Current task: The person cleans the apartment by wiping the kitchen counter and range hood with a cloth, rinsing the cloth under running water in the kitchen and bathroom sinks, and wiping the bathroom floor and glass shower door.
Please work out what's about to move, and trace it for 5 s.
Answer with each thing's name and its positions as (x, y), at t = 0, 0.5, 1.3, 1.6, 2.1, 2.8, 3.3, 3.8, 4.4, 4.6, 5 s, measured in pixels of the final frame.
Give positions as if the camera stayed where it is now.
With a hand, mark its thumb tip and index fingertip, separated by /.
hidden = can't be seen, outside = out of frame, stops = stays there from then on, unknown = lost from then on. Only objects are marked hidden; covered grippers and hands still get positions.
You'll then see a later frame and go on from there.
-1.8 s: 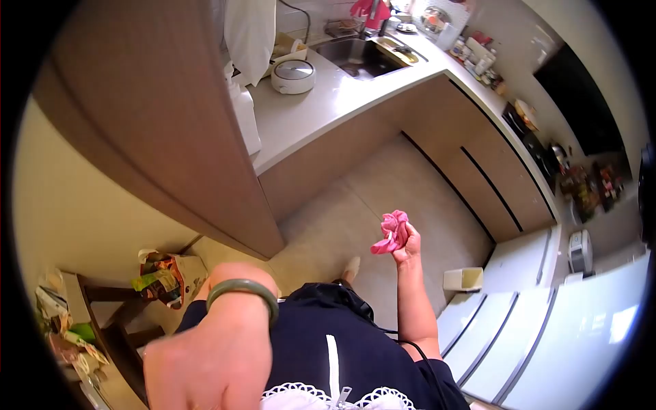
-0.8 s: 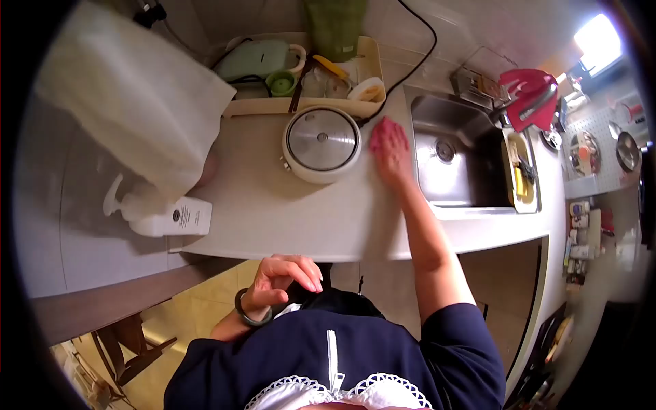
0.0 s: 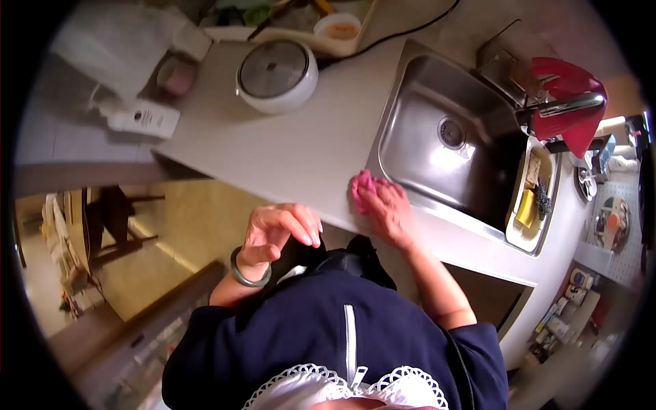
pink cloth: (365, 190) (382, 200) (370, 166) (454, 210) (406, 174) (474, 161) (527, 163) (539, 168) (494, 136) (497, 148) (491, 153)
chrome faucet lever: (528, 128) (528, 128) (528, 128) (528, 128) (528, 128) (528, 128) (528, 128) (532, 133) (545, 141) stops
left hand: (271, 257)/(304, 244) (295, 277)/(303, 277) (247, 264)/(273, 252) (254, 252)/(275, 243) (285, 223)/(310, 212) (380, 200)/(396, 199) (514, 173)/(519, 172) (500, 146)/(503, 145) (500, 134)/(501, 129) (501, 145)/(500, 135) (501, 153)/(500, 145)
right hand: (374, 207)/(367, 188) (397, 212)/(386, 198) (374, 179)/(368, 161) (456, 221)/(451, 207) (411, 186)/(409, 180) (489, 158)/(474, 148) (539, 153)/(533, 144) (550, 157)/(545, 157) (495, 130)/(487, 126) (505, 144)/(496, 143) (497, 148)/(486, 140)

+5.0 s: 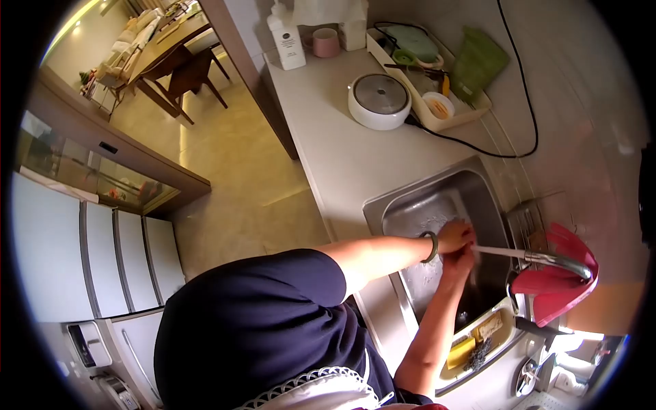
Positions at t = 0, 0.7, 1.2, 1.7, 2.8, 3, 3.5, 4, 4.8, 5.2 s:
pink cloth: (466, 242) (473, 269) (472, 260) (478, 285) (465, 234) (460, 238) (462, 235) (471, 230) (466, 234) (475, 235)
left hand: (474, 244)/(477, 240) (472, 272)/(477, 265) (483, 249)/(478, 256) (480, 286)/(488, 276) (463, 231)/(462, 228) (451, 218)/(453, 217) (472, 221)/(475, 228) (474, 235)/(475, 229) (475, 226)/(473, 223) (485, 238)/(491, 231)
right hand: (473, 243)/(470, 231) (481, 256)/(475, 242) (484, 257)/(476, 246) (482, 277)/(491, 273) (486, 237)/(478, 228) (482, 240)/(476, 236) (479, 234)/(472, 228) (480, 233)/(474, 222) (466, 227)/(460, 223) (483, 235)/(478, 222)

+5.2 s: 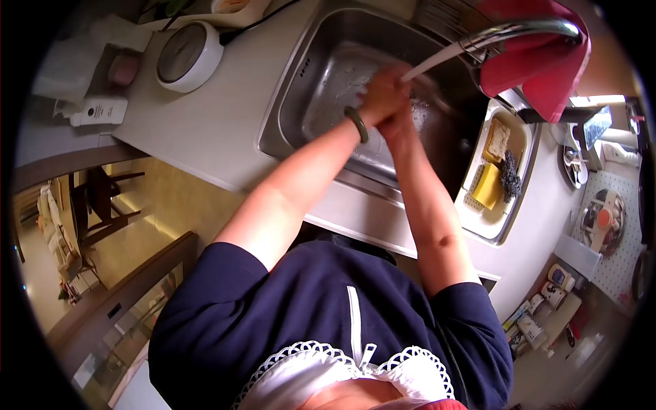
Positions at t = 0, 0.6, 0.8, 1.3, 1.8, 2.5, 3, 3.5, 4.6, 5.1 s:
pink cloth: (395, 90) (420, 91) (408, 90) (429, 81) (404, 89) (423, 80) (445, 102) (411, 90) (402, 99) (414, 97)
chrome faucet lever: (504, 100) (504, 100) (504, 100) (504, 100) (504, 100) (504, 100) (504, 100) (497, 86) (515, 86) (515, 86)
left hand: (408, 85)/(410, 71) (418, 94)/(429, 82) (420, 84)/(421, 80) (424, 75)/(423, 70) (416, 72)/(416, 59) (431, 80)/(428, 76) (448, 90)/(450, 90) (412, 82)/(414, 73) (399, 107)/(404, 89) (409, 117)/(414, 97)
right hand: (407, 81)/(388, 73) (421, 75)/(405, 65) (407, 76)/(395, 71) (438, 70)/(423, 67) (425, 68)/(412, 67) (433, 69)/(423, 66) (469, 83)/(466, 86) (514, 91)/(505, 94) (412, 88)/(405, 95) (431, 91)/(422, 90)

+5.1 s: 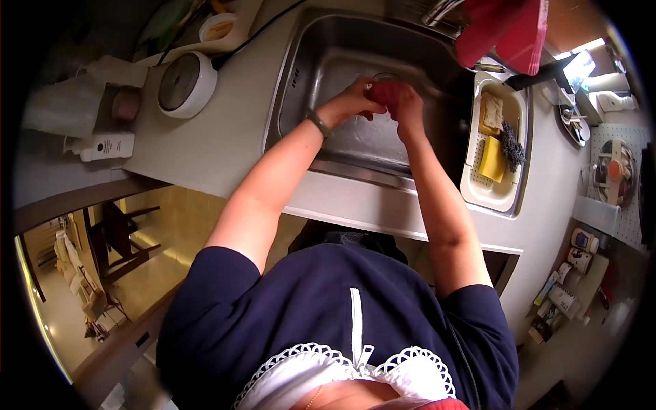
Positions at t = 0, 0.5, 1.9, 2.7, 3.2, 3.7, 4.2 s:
pink cloth: (383, 95) (408, 96) (449, 102) (468, 124) (496, 136) (566, 170) (549, 334)
left hand: (382, 116)/(384, 95) (405, 104)/(407, 98) (451, 83)/(453, 80) (468, 86)/(438, 78) (532, 154)/(530, 127) (526, 155)/(545, 139) (544, 363)/(567, 342)
right hand: (399, 85)/(391, 87) (406, 98)/(402, 98) (467, 112)/(463, 107) (471, 118)/(462, 119) (502, 101)/(479, 90) (583, 188)/(588, 178) (527, 328)/(541, 309)

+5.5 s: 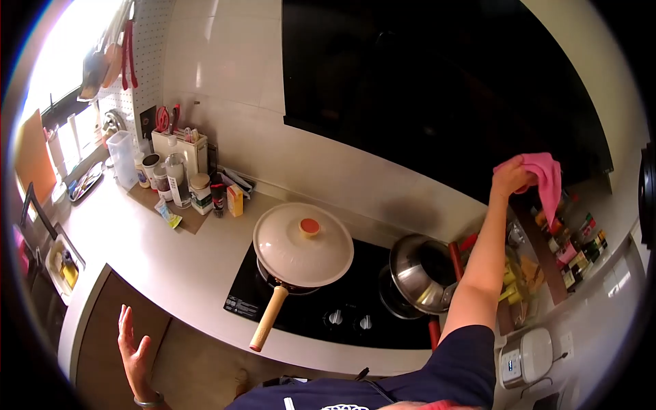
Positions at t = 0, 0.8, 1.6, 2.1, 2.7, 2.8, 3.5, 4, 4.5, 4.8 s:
pink cloth: (539, 179) (402, 160) (370, 130) (471, 16) (570, 88) (514, 33) (309, 93) outside (274, 115) (267, 60)
left hand: (148, 339)/(128, 310) (217, 363)/(190, 329) (205, 368)/(179, 338) (205, 347)/(186, 310) (180, 351)/(161, 316) (177, 350)/(161, 317) (132, 369)/(121, 346) (122, 333)/(115, 312) (121, 330)/(116, 311) (114, 319)/(109, 300)
right hand: (514, 155)/(522, 160) (406, 175)/(399, 166) (372, 151)/(370, 147) (474, 32)/(462, 2) (541, 86)/(545, 68) (495, 34)/(496, 1) (278, 92)/(289, 76) (276, 10)/(292, 4) (267, 124)/(265, 117) (265, 57)/(270, 45)

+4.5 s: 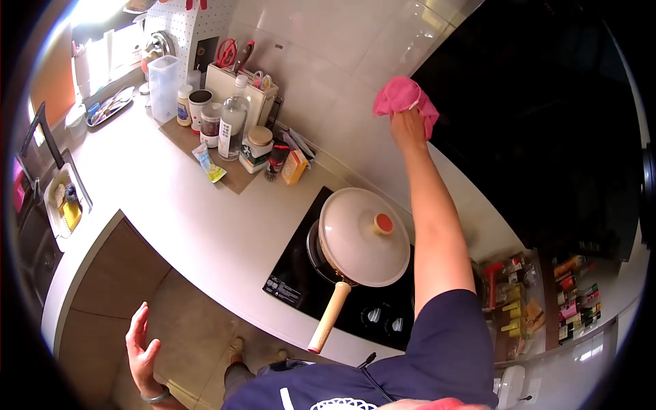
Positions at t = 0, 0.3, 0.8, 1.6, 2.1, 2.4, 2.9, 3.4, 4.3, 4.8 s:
pink cloth: (406, 102) (460, 56) (450, 110) (620, 156) (608, 260) (598, 247) (549, 245) (523, 239) (419, 215) (234, 390)
left hand: (160, 343)/(146, 307) (151, 329)/(137, 293) (152, 317)/(145, 280) (288, 405)/(269, 369) (410, 386)/(392, 360) (448, 367)/(435, 343) (456, 367)/(445, 344) (365, 377)/(342, 348) outside/(149, 366) unknown
right hand: (394, 109)/(394, 99) (456, 49)/(472, 43) (445, 91)/(457, 88) unknown

